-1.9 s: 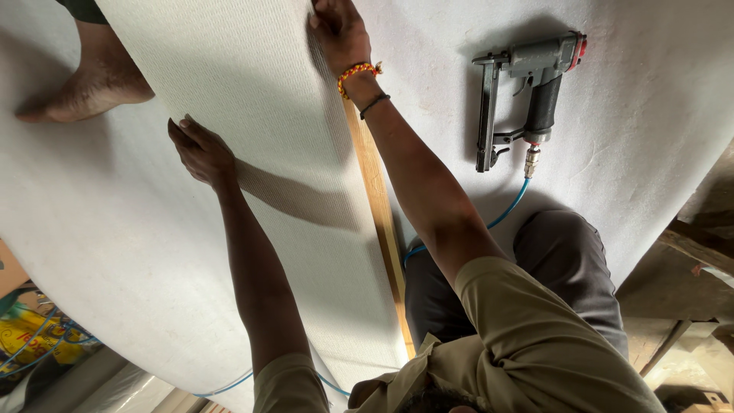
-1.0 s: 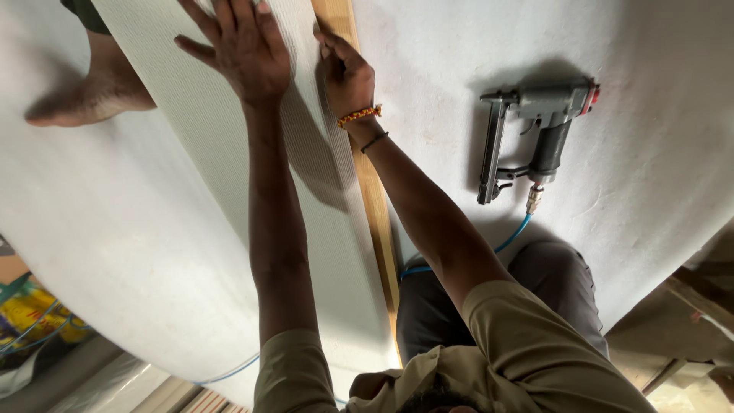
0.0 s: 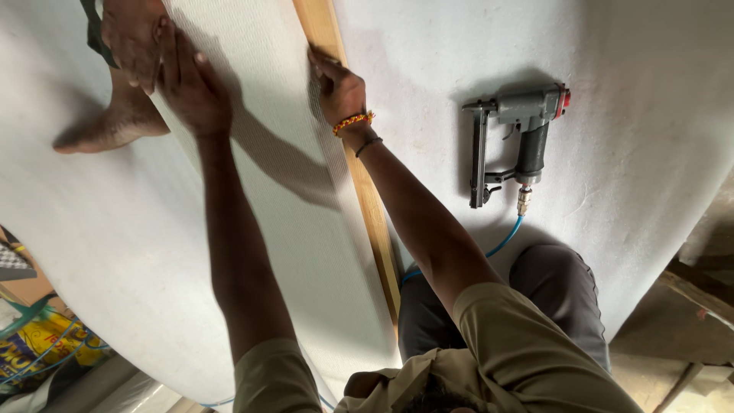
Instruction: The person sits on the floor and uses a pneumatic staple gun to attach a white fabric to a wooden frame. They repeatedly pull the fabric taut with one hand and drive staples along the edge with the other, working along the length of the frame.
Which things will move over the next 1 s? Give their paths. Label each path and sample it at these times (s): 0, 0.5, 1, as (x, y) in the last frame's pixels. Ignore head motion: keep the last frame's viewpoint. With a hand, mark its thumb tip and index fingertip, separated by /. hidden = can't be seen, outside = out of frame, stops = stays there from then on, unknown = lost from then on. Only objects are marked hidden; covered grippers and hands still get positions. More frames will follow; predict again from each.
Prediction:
left hand: (205, 41)/(176, 6) (278, 27)/outside (311, 38)/outside
right hand: (318, 57)/(295, 25) (323, 57)/(309, 32) (317, 64)/(311, 44)

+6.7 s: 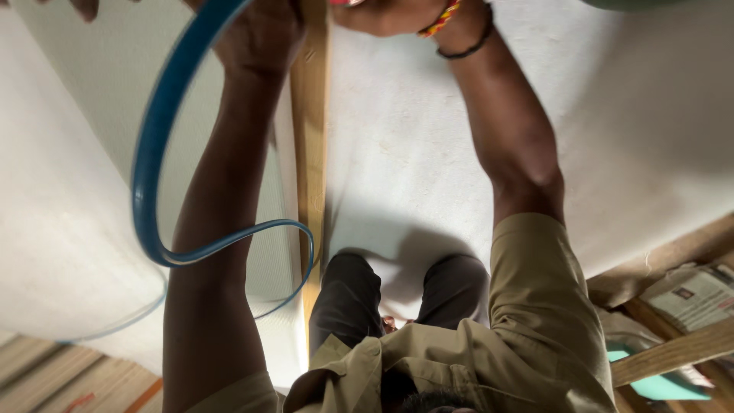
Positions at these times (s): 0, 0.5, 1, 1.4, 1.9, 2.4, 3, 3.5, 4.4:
grey pneumatic staple gun: hidden (460, 168) (467, 195) stops
white textured fabric: hidden hidden (188, 174) (200, 176) (199, 185) (206, 184) (223, 191) (227, 177) (218, 171)

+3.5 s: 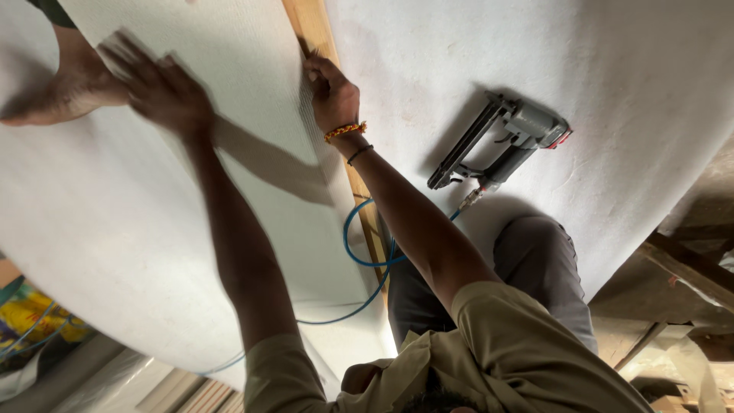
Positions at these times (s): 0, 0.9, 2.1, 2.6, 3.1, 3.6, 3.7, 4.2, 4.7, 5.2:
grey pneumatic staple gun: (502, 145) (502, 145) (508, 143) (390, 59) (319, 38) (303, 12) (311, 6) (337, 68) (324, 63) (318, 56)
white textured fabric: (273, 178) (265, 175) (265, 179) (251, 171) (246, 147) (242, 150) (244, 153) (246, 144) (246, 146) (247, 151)
left hand: (164, 51)/(112, 29) (301, 47)/(277, 13) (302, 52)/(289, 8) (309, 55)/(292, 15) (323, 63)/(296, 15) (302, 46)/(280, 2) (308, 59)/(279, 10) (314, 44)/(260, 14) (313, 54)/(266, 24) (309, 57)/(268, 26)
right hand: (312, 58)/(301, 44) (316, 67)/(308, 49) (500, 154)/(516, 153) (429, 41)/(400, 51) outside/(333, 2) outside outside (365, 30)/(353, 41) (353, 25)/(343, 37) (341, 8)/(333, 26)

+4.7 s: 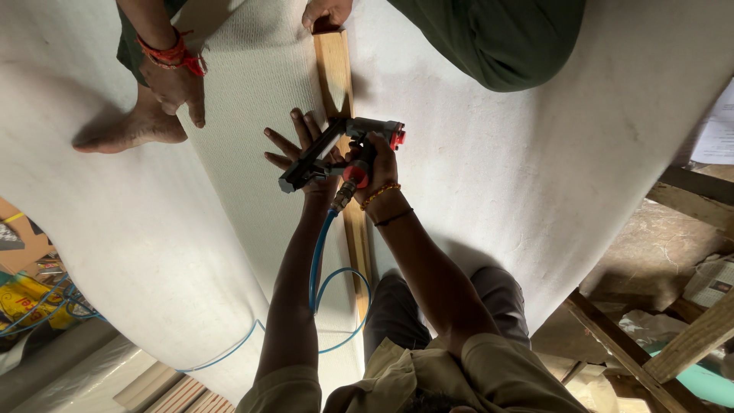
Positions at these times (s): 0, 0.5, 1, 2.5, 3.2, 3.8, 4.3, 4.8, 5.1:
grey pneumatic staple gun: (346, 149) (343, 146) (432, 218) (458, 243) stops
white textured fabric: (275, 197) (274, 199) (281, 211) (289, 230) (294, 238) stops
left hand: (336, 131)/(304, 108) (331, 130)/(305, 107) (328, 130)/(303, 112) (204, 151)/(178, 139) (205, 150)/(184, 138) (199, 148)/(175, 128) (334, 167)/(320, 142) (323, 164)/(307, 141) (337, 161)/(328, 146)
right hand: (372, 127)/(363, 132) (365, 117)/(357, 126) (450, 203)/(438, 210) (376, 220)/(375, 212) (342, 179)/(343, 175) (343, 182)/(339, 177) (346, 182)/(342, 175) (347, 185)/(343, 174) (342, 188)/(339, 174)

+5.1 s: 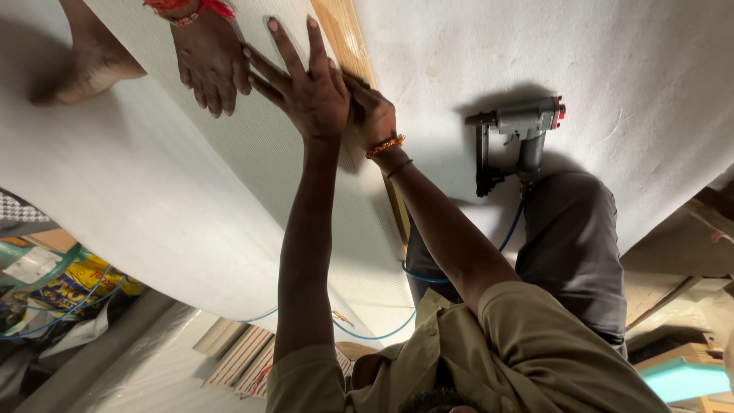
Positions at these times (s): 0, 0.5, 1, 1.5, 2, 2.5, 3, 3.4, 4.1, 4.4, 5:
grey pneumatic staple gun: (516, 140) (516, 140) (522, 143) (428, 71) (367, 41) (365, 17) (379, 79) (373, 71) (530, 136) (541, 132) (541, 132)
white textured fabric: (300, 166) (294, 147) (294, 158) (295, 165) (284, 150) (289, 151) (286, 145) (280, 141) (295, 163) (305, 175) (320, 177)
left hand: (334, 52)/(310, 20) (339, 51)/(321, 21) (330, 51)/(321, 23) (325, 57)/(321, 20) (325, 62)/(323, 15) (336, 48)/(301, 23) (344, 45)/(306, 25) (340, 48)/(306, 25) (332, 53)/(301, 27) (346, 53)/(304, 35) (214, 130)/(186, 120)
right hand: (350, 92)/(341, 71) (418, 115)/(407, 100) (513, 144)/(544, 123) (458, 41)/(432, 58) outside/(379, 16) outside (400, 38)/(385, 54) (394, 30)/(387, 40) (551, 124)/(535, 130) (541, 154)/(549, 145) (367, 134)/(368, 125)

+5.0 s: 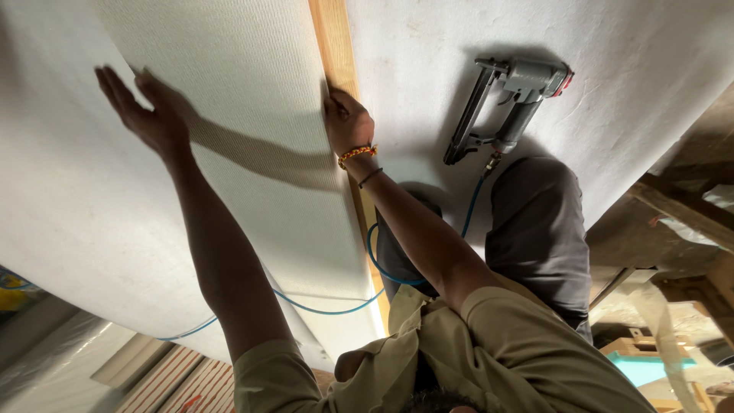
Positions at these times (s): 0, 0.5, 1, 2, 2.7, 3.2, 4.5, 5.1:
grey pneumatic staple gun: (508, 108) (508, 108) (508, 108) (508, 108) (508, 108) (506, 112) (353, 48) (372, 75)
white textured fabric: (270, 143) (270, 142) (266, 139) (273, 143) (290, 142) (280, 128) (257, 114) (258, 107)
left hand: (133, 68)/(93, 51) (123, 79)/(107, 69) (100, 46)/(82, 28) (306, 60)/(276, 25) (313, 52)/(309, 18) (317, 52)/(317, 19) (332, 67)/(321, 27) (335, 61)/(297, 32)
right hand: (328, 95)/(329, 85) (326, 91)/(334, 87) (331, 94)/(334, 90) (338, 96)/(330, 75) (323, 98)/(316, 75) (499, 133)/(528, 126) (374, 43)/(357, 54) (387, 73)/(375, 82)

